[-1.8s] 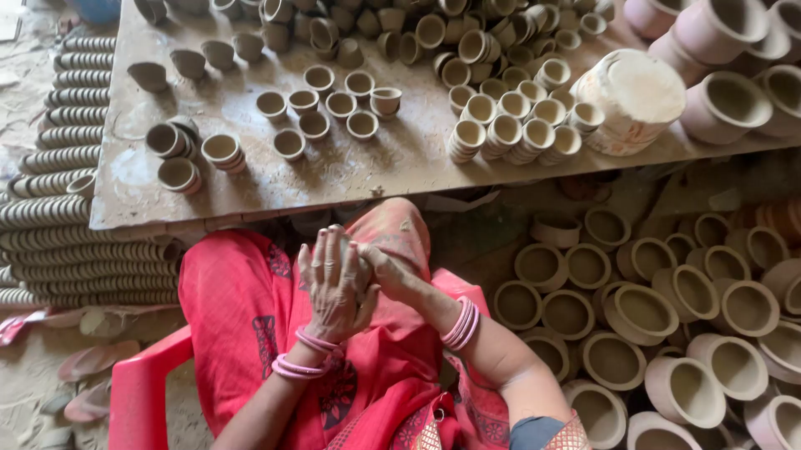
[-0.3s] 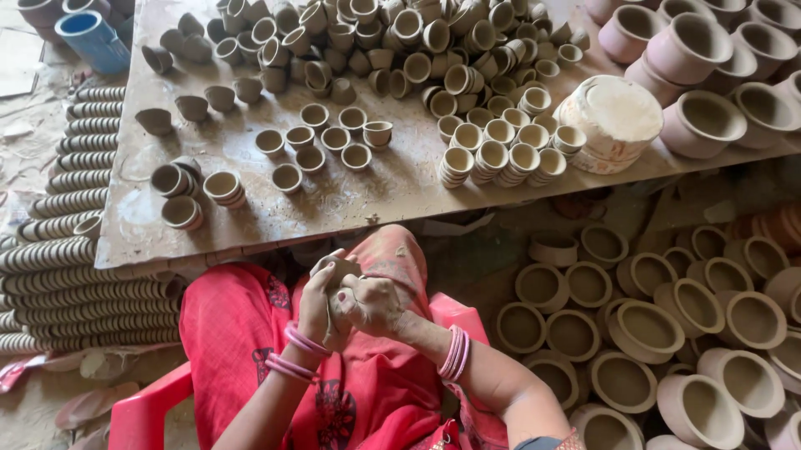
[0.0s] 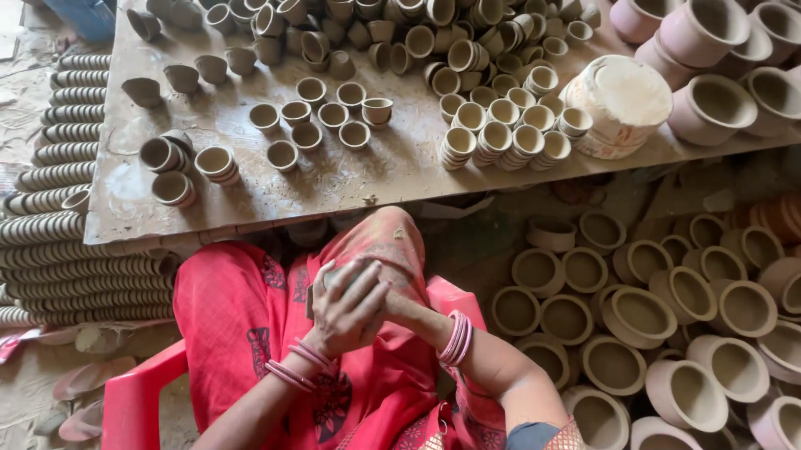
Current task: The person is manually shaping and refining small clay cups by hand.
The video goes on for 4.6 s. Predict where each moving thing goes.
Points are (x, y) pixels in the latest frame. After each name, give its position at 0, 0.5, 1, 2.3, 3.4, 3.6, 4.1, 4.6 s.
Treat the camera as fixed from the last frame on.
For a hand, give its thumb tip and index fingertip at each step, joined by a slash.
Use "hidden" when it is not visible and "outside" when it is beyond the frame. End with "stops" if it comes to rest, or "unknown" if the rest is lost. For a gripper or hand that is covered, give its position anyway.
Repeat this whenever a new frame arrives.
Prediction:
small clay cup: (348, 290) (349, 290) (351, 290) (346, 242) (358, 244) (346, 267) (393, 251) (391, 245)
piece of grey sandpaper: (314, 295) (334, 275) (338, 270) (341, 273) (276, 250) (300, 263) (292, 254) (295, 251)
left hand: (376, 292)/(377, 267) (330, 255)/(336, 236) (335, 259)/(344, 239) (326, 252)/(324, 221) (299, 256)/(323, 231) (290, 253)/(308, 228) (267, 254)/(286, 235) (272, 254)/(293, 236)
right hand: (342, 283)/(348, 282) (343, 288)/(340, 285) (347, 286)/(358, 289) (360, 243)/(378, 210) (344, 273)/(335, 258) (348, 286)/(339, 257) (397, 223)/(364, 242) (405, 227)/(376, 232)

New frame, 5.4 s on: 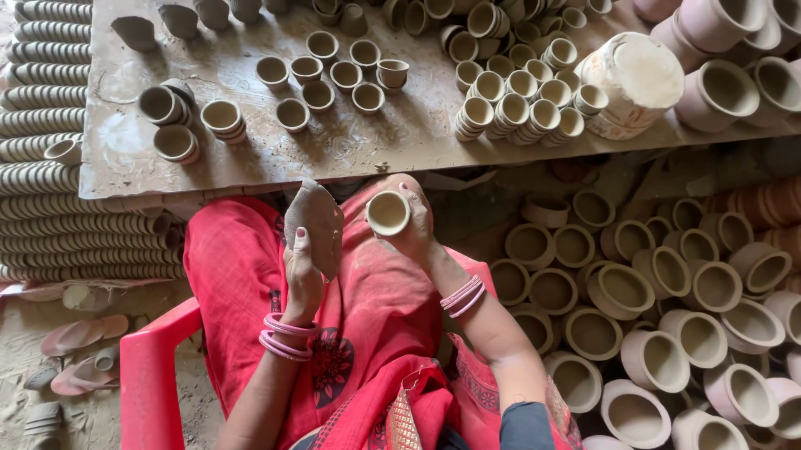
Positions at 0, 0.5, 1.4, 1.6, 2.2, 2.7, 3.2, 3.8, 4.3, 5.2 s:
small clay cup: (388, 212) (376, 218) (375, 234) (381, 240) (397, 230) (399, 223) (400, 238) (395, 236) (382, 225) (390, 232)
piece of grey sandpaper: (317, 228) (335, 241) (367, 265) (330, 245) (354, 241) (317, 226) hidden hidden hidden (395, 245)
left hand: (296, 228)/(314, 205) (364, 255)/(376, 226) (385, 267)/(391, 246) (366, 269)/(385, 254) (356, 234)/(374, 218) (320, 239)/(321, 208) (414, 262)/(423, 259) (410, 258)/(407, 238) (391, 245)/(395, 228) (400, 247)/(402, 244)
right hand: (405, 184)/(379, 196) (386, 200)/(362, 208) (382, 212)/(370, 225) (386, 206)/(374, 219) (411, 200)/(392, 205) (412, 191)/(383, 210) (333, 260)/(325, 277) (333, 271)/(326, 260) (383, 227)/(375, 221) (397, 215)/(379, 208)

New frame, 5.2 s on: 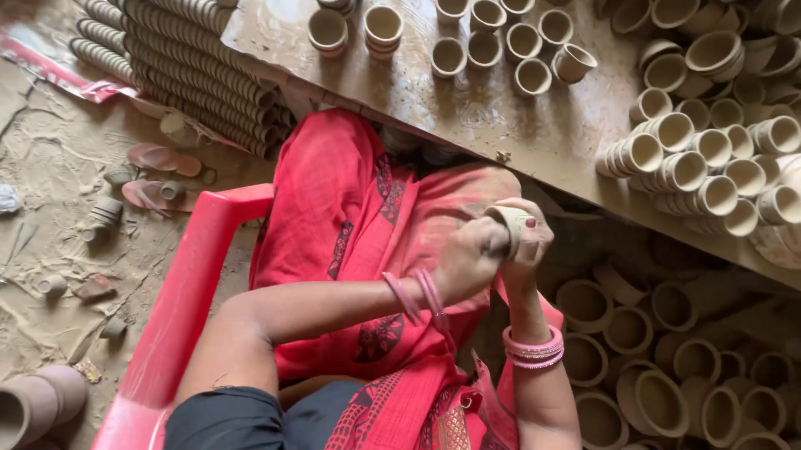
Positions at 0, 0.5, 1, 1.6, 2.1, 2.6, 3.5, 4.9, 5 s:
small clay cup: (507, 230) (499, 234) (490, 231) (493, 221) (508, 216) (520, 223) (500, 198) (470, 196) (493, 200)
piece of grey sandpaper: (497, 241) (460, 233) (422, 225) (451, 246) (476, 264) (476, 161) (434, 208) (455, 189) (429, 178)
left hand: (500, 245)/(505, 244) (486, 242)/(487, 243) (480, 243)/(493, 236) (485, 237)/(494, 240) (501, 241)/(515, 238) (474, 180)/(493, 168) (435, 195)/(444, 177) (437, 180)/(459, 156) (418, 167)/(446, 146)
right hand: (529, 219)/(506, 200) (505, 215)/(491, 206) (507, 213)/(488, 208) (511, 201)/(479, 215) (522, 209)/(495, 199) (545, 204)/(505, 208) (547, 196)/(501, 184) (475, 211)/(476, 197) (474, 218)/(502, 190)

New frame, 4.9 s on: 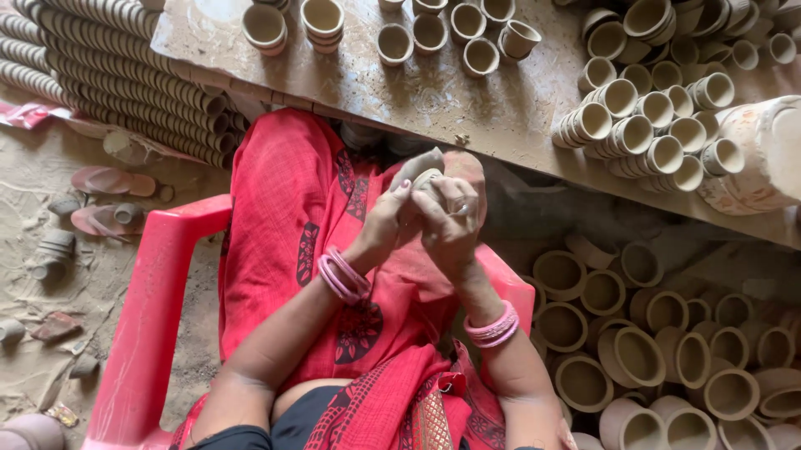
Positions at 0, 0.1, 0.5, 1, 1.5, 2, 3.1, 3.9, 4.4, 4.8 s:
small clay cup: (428, 185) (452, 187) (470, 210) (466, 189) (457, 186) (448, 182) (468, 182) (427, 172) (421, 182) (426, 188)
piece of grey sandpaper: (413, 179) (385, 170) (365, 158) (370, 155) (393, 173) (390, 210) (386, 165) (386, 181) stops
left hand: (393, 172)/(414, 145) (372, 161)/(399, 136) (357, 156)/(371, 127) (364, 164)/(377, 133) (396, 181)/(405, 152) (431, 225)/(451, 206) (388, 181)/(401, 151) (376, 171)/(395, 157) (375, 176)/(395, 160) (378, 179)/(401, 164)
right hand: (435, 199)/(434, 186) (434, 207)/(460, 176) (500, 177)/(453, 192) (494, 177)/(473, 169) (486, 160)/(458, 163) (468, 164)/(442, 175) (490, 156)/(452, 159) (421, 193)/(439, 142) (403, 201)/(438, 156) (399, 197)/(438, 163)

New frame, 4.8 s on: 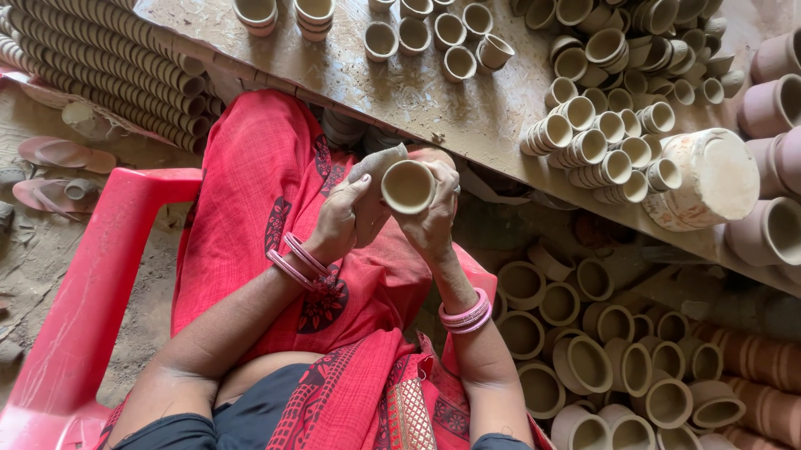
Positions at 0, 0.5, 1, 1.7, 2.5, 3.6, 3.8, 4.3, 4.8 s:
small clay cup: (408, 188) (405, 190) (416, 187) (420, 181) (388, 177) (394, 182) (395, 183) (387, 186) (407, 182)
piece of grey sandpaper: (373, 185) (374, 170) (362, 171) (352, 160) (360, 166) (362, 187) (350, 147) (362, 137) (356, 189)
left hand: (364, 176)/(386, 165) (367, 173)/(390, 154) (397, 213)/(405, 175) (344, 168)/(358, 148) (346, 162)/(371, 146) (404, 190)/(406, 146) (389, 147)/(392, 110) (357, 123)/(362, 94) (380, 167)/(392, 140)
right hand: (382, 195)/(421, 163) (391, 195)/(422, 164) (391, 197)/(431, 166) (450, 176)/(430, 161) (396, 193)/(393, 177) (413, 201)/(405, 182) (395, 208)/(390, 191) (398, 212)/(394, 191) (400, 208)/(400, 190)

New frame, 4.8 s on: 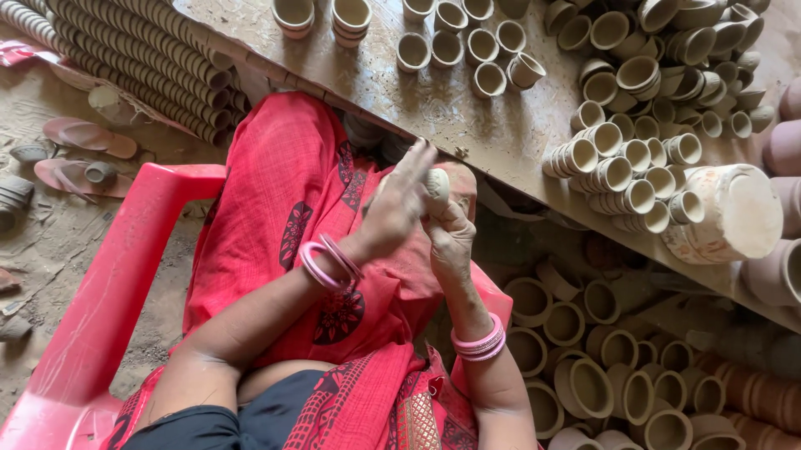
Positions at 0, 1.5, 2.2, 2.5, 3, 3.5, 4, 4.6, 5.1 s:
small clay cup: (434, 190) (424, 193) (404, 205) (395, 211) hidden hidden hidden (399, 225) hidden
piece of grey sandpaper: (386, 194) (398, 180) (373, 204) (384, 153) (363, 215) (373, 213) (360, 207) (397, 191) (369, 215)
left hand: (412, 175)/(425, 147) (390, 167)/(415, 152) (429, 194)/(438, 158) (394, 154)/(399, 128) (423, 204)/(430, 172) (429, 225)/(441, 192) (430, 221)/(425, 166) (401, 197)/(413, 179) (421, 235)/(431, 194)
right hand: (425, 215)/(426, 197) (427, 216)/(425, 196) (416, 225)/(416, 216) (407, 237)/(399, 220) (412, 227)/(410, 211) (420, 240)/(412, 225) (414, 236)/(407, 225) (405, 245)/(394, 237) (417, 239)/(411, 223)

